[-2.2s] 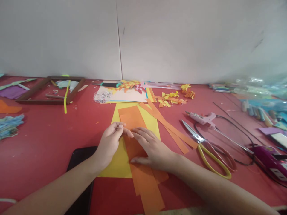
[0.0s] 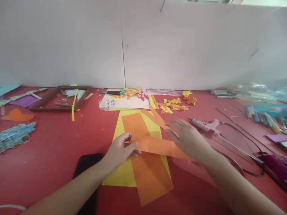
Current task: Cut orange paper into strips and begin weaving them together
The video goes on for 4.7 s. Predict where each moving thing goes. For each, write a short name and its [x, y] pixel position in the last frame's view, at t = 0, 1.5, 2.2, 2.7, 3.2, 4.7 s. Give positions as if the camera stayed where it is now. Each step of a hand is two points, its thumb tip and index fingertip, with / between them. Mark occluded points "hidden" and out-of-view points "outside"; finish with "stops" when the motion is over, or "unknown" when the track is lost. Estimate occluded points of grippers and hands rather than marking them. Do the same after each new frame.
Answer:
wide orange paper strip: [159, 147] [155, 132] [170, 135] [191, 135] [189, 136] [179, 126]
left hand: [142, 141]/[133, 142] [136, 135]/[135, 139] [143, 148]/[141, 141] [147, 151]/[142, 140] [144, 146]/[141, 145] [135, 136]/[129, 133]
right hand: [166, 132]/[165, 131] [146, 153]/[147, 155] [148, 144]/[147, 144] [147, 141]/[147, 144] [146, 142]/[146, 146] [156, 129]/[159, 133]

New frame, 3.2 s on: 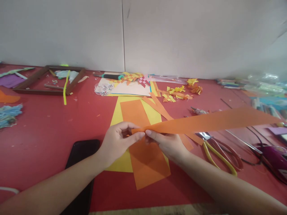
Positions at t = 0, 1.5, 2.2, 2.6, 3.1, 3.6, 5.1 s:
wide orange paper strip: [197, 124] [186, 114] [172, 113] [175, 111] [160, 116] [161, 114] [155, 122]
left hand: [144, 134]/[140, 132] [134, 123]/[128, 120] [143, 133]/[142, 132] [145, 133]/[142, 132] [147, 141]/[142, 137] [145, 139]/[145, 140] [148, 146]/[150, 146]
right hand: [146, 130]/[146, 134] [158, 116]/[160, 121] [153, 125]/[154, 132] [155, 124]/[158, 133] [152, 127]/[156, 136] [151, 127]/[155, 136] [158, 121]/[160, 125]

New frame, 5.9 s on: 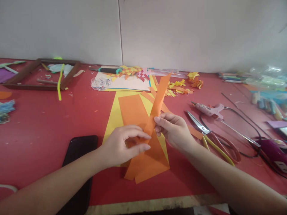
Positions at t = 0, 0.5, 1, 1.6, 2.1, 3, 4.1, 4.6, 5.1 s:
wide orange paper strip: [150, 124] [142, 136] [142, 138] [140, 144] [140, 144] [135, 152] [138, 159] [136, 159] [136, 160]
left hand: [149, 145]/[150, 140] [144, 138]/[149, 140] [142, 139]/[150, 136] [143, 141]/[151, 138] [146, 139]/[150, 139] [144, 137]/[149, 137] [145, 147]/[152, 132] [143, 140]/[152, 134] [142, 143]/[153, 130]
right hand: [155, 118]/[157, 121] [147, 126]/[149, 131] [147, 124]/[150, 133] [150, 122]/[154, 127] [151, 121]/[154, 126] [154, 117]/[156, 122] [158, 115]/[160, 119] [154, 117]/[159, 124] [153, 118]/[160, 125]

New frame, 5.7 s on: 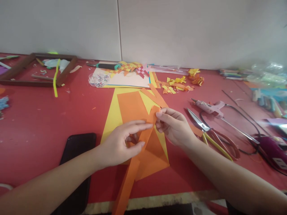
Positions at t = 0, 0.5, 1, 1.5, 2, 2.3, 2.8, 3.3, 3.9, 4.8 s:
wide orange paper strip: [136, 158] [136, 160] [136, 162] [135, 162] [131, 162] [131, 162] [141, 157] [163, 163] [164, 169] [159, 146]
left hand: [143, 142]/[152, 127] [142, 146]/[152, 123] [142, 148]/[155, 124] [141, 147]/[154, 126] [145, 133]/[151, 131] [144, 131]/[149, 128] [140, 131]/[148, 118] [143, 125]/[137, 121] [147, 138]/[142, 135] [125, 106]/[121, 114]
right hand: [157, 113]/[160, 117] [157, 113]/[160, 117] [154, 114]/[156, 120] [155, 114]/[159, 120] [149, 118]/[154, 124] [148, 122]/[153, 124] [148, 118]/[148, 117] [144, 128]/[146, 129] [143, 129]/[146, 131] [146, 130]/[148, 130]

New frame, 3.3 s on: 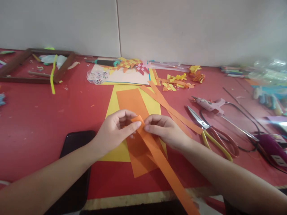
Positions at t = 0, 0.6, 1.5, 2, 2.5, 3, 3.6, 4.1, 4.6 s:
wide orange paper strip: [161, 160] [162, 166] [159, 143] [153, 141] [138, 127] [132, 120] [113, 110] [108, 108] [114, 99]
left hand: [142, 123]/[136, 118] [146, 135]/[141, 133] [124, 103]/[120, 111] [149, 132]/[140, 129] [128, 104]/[124, 109] [142, 122]/[137, 128] [111, 101]/[103, 108] [108, 103]/[105, 106] [118, 101]/[114, 105]
right hand: [144, 126]/[146, 126] [142, 126]/[146, 128] [146, 127]/[147, 128] [144, 126]/[146, 127] [143, 127]/[146, 129] [144, 126]/[146, 128] [149, 125]/[151, 126] [154, 120]/[156, 121] [149, 131]/[145, 110]

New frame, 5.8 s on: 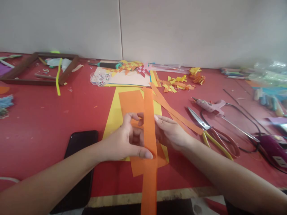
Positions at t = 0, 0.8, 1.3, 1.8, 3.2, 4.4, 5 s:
wide orange paper strip: [150, 149] [163, 141] [164, 167] [165, 167] [165, 161] [124, 112] [124, 119]
left hand: [153, 153]/[140, 122] [138, 111]/[134, 116] [148, 134]/[139, 134] [149, 133]/[141, 135] [145, 122]/[137, 128] [125, 101]/[121, 104] [119, 98]/[117, 106]
right hand: [152, 115]/[142, 119] [149, 133]/[157, 139] [146, 126]/[148, 126] [146, 126]/[148, 128] [146, 129]/[148, 129] [147, 130]/[151, 130] [167, 122]/[172, 122]

